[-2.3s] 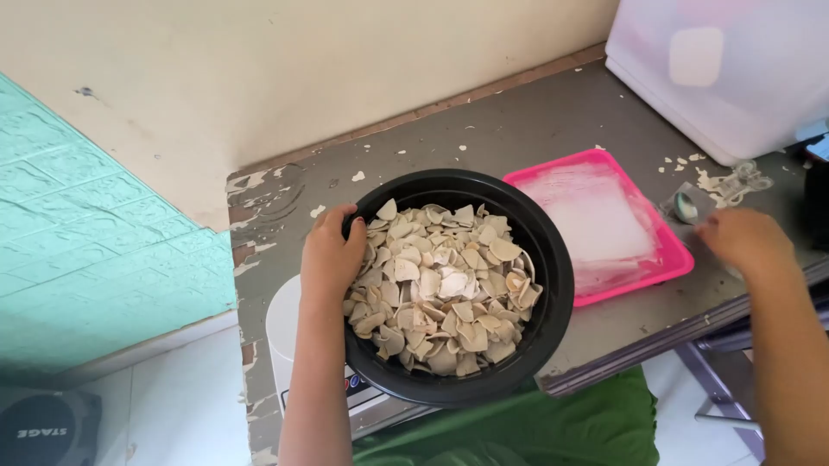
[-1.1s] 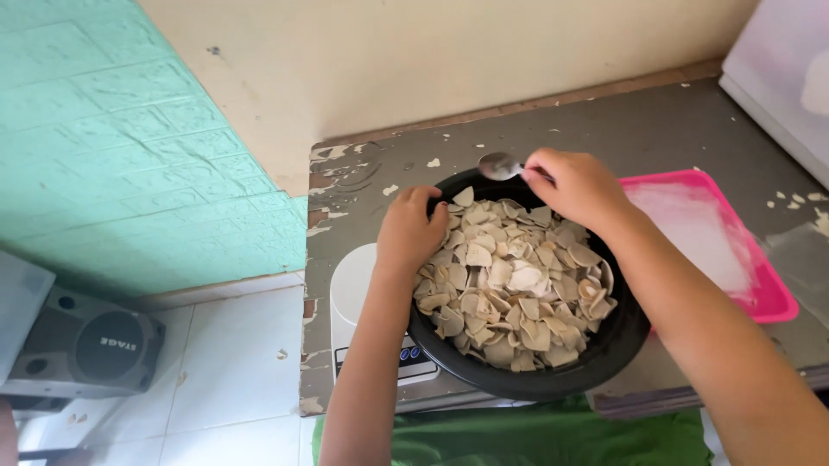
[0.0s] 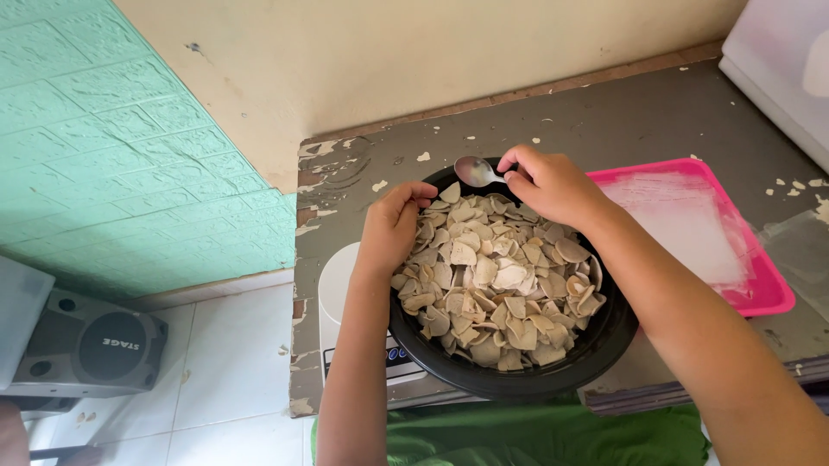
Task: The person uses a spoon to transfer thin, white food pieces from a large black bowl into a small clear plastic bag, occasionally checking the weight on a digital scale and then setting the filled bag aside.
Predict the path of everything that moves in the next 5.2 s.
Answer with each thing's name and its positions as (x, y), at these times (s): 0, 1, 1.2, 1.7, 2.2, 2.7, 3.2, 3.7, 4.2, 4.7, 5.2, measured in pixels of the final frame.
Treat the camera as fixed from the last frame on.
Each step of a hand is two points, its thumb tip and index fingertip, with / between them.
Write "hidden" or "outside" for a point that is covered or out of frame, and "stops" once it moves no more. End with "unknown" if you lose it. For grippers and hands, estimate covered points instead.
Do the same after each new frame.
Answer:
metal spoon: (505, 179) (504, 182) (505, 183) (506, 185) (505, 187) (509, 182) (709, 112) (672, 227) (701, 207) (652, 109) (487, 133)
small clear plastic bag: hidden hidden hidden hidden hidden hidden hidden hidden (671, 245) (613, 114) (453, 130)
left hand: (405, 202)/(435, 191) (409, 203)/(434, 190) (410, 202)/(434, 191) (413, 204)/(434, 193) (413, 207)/(434, 194) (405, 201)/(408, 184) (405, 198)/(411, 181) (414, 198)/(414, 182) (422, 198)/(413, 182) (433, 195)/(444, 181) (402, 174)/(432, 165)
right hand: (512, 183)/(505, 172) (510, 187)/(503, 179) (510, 187)/(504, 180) (509, 187)/(504, 182) (509, 189)/(505, 184) (515, 190)/(508, 179) (682, 134)/(666, 123) (650, 231)/(673, 235) (681, 218)/(687, 214) (620, 110)/(597, 108) (479, 118)/(450, 126)

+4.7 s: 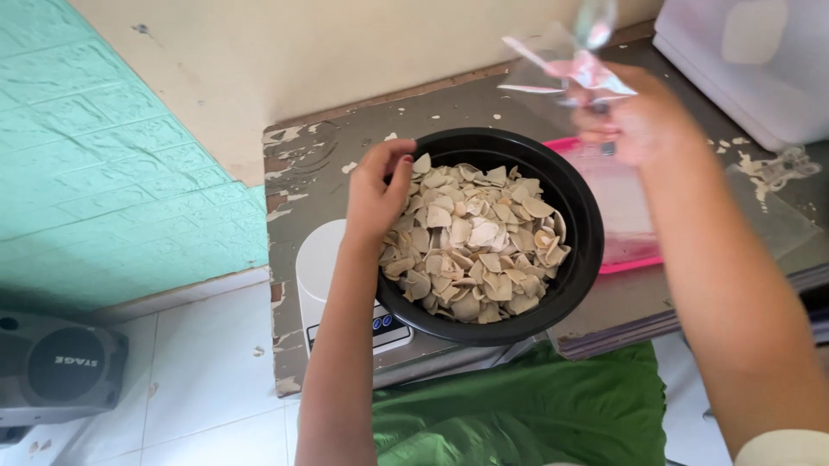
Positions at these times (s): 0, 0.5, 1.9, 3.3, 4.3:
metal spoon: (597, 65) (452, 97) (485, 87) (445, 110) (426, 130)
small clear plastic bag: (563, 71) (420, 96) (407, 142) (396, 129) (401, 162)
left hand: (405, 160)/(414, 147) (374, 139)/(402, 133) (388, 156)/(387, 134) (360, 150)/(373, 129) (353, 139)/(388, 137)
right hand: (570, 66)/(550, 68) (444, 81)/(416, 93) (498, 68)/(472, 92) (465, 90)/(467, 93) (442, 110)/(426, 121)

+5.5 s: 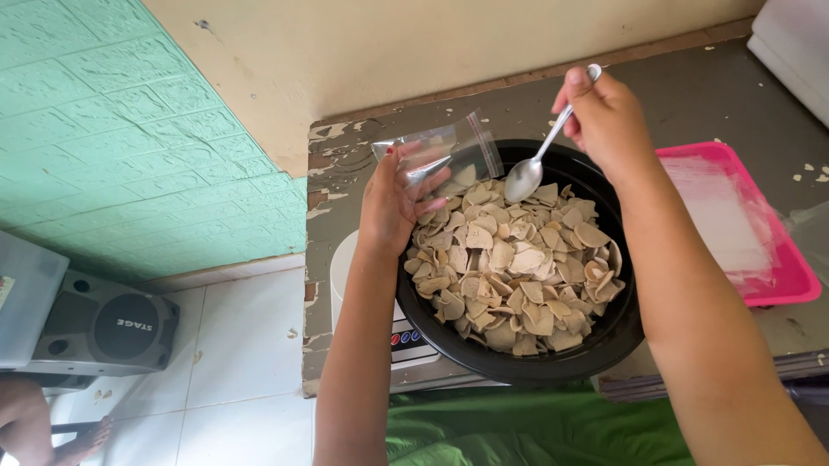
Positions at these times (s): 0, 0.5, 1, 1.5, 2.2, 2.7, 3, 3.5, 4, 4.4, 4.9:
metal spoon: (551, 136) (526, 160) (520, 175) (534, 162) (504, 183) (513, 178) (524, 161) (547, 111) (570, 96) (568, 141) (551, 154)
right hand: (571, 70)/(557, 112) (528, 109)/(525, 148) (514, 125)/(515, 160) (537, 100)/(534, 137) (506, 136)/(502, 161) (510, 134)/(509, 162) (530, 102)/(524, 136) (597, 50)/(575, 85) (636, 39)/(601, 72) (579, 71)/(569, 115) (553, 94)/(550, 137)

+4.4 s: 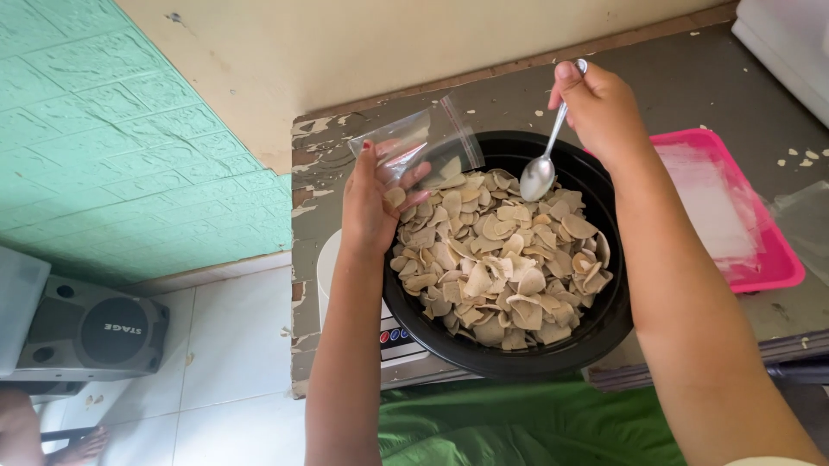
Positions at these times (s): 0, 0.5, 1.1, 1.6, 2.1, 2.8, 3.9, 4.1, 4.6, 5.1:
metal spoon: (554, 133) (537, 147) (531, 156) (527, 161) (520, 159) (506, 175) (532, 142) (536, 129) (523, 107) (537, 81)
small clear plastic bag: (417, 150) (416, 150) (416, 150) (416, 149) (415, 149) (415, 149) (416, 147) (418, 146) (423, 152) (395, 141)
left hand: (369, 143)/(398, 142) (369, 144)/(399, 141) (363, 142)/(400, 141) (362, 141)/(397, 141) (363, 143)/(397, 142) (361, 146)/(397, 144) (371, 145)/(398, 141) (370, 144)/(397, 143) (380, 145)/(401, 148) (347, 143)/(379, 126)
right hand: (563, 61)/(554, 106) (538, 86)/(536, 129) (524, 95)/(524, 135) (523, 106)/(520, 143) (523, 102)/(518, 138) (504, 124)/(504, 154) (542, 75)/(534, 119) (559, 56)/(548, 100) (567, 51)/(548, 86) (603, 35)/(569, 58)

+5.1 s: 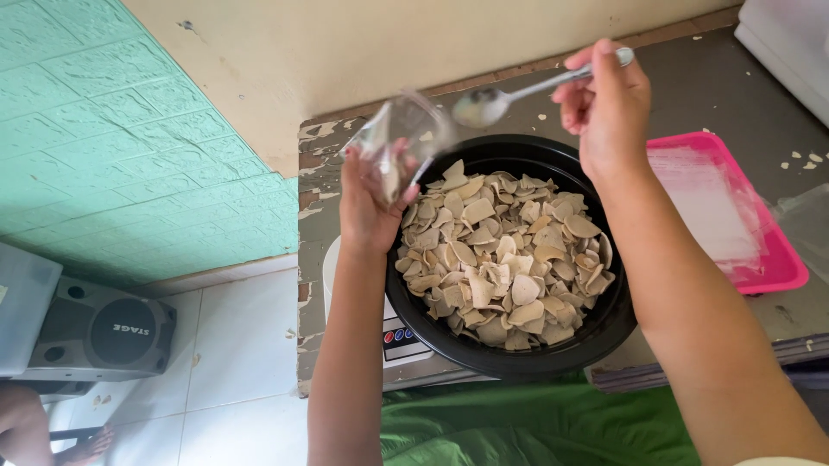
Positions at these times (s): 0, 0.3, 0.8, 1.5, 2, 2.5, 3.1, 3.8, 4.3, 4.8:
metal spoon: (538, 87) (509, 128) (499, 127) (510, 170) (509, 166) (532, 147) (541, 100) (534, 72) (526, 125) (515, 127)
small clear plastic bag: (399, 145) (407, 149) (412, 150) (414, 152) (412, 151) (411, 151) (419, 151) (390, 145) (410, 147) (411, 149)
left hand: (352, 147)/(383, 130) (360, 154)/(380, 146) (358, 148)/(388, 151) (359, 148)/(392, 148) (357, 149)/(393, 147) (356, 149)/(391, 147) (370, 149)/(398, 149) (347, 151)/(378, 147) (381, 156)/(394, 147) (379, 154)/(393, 147)
right hand: (602, 42)/(569, 65) (535, 83)/(521, 109) (515, 99)/(510, 113) (515, 127)/(513, 150) (518, 119)/(514, 144) (542, 83)/(533, 120) (591, 42)/(567, 78) (597, 42)/(568, 59) (553, 75)/(541, 99) (539, 89)/(526, 107)

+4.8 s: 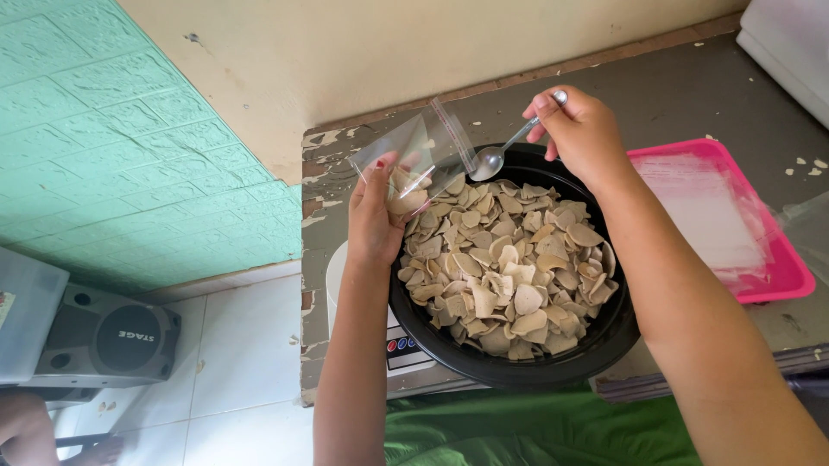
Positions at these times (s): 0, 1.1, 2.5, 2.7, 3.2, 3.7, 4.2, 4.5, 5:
metal spoon: (517, 136) (504, 160) (527, 162) (527, 163) (527, 167) (522, 166) (520, 170) (521, 172) (533, 127)
right hand: (540, 98)/(528, 116) (519, 131)/(510, 149) (535, 117)/(528, 144) (536, 118)/(530, 146) (531, 124)/(529, 148) (530, 118)/(527, 145) (527, 126)/(523, 149) (526, 126)/(525, 151) (570, 64)/(558, 99)

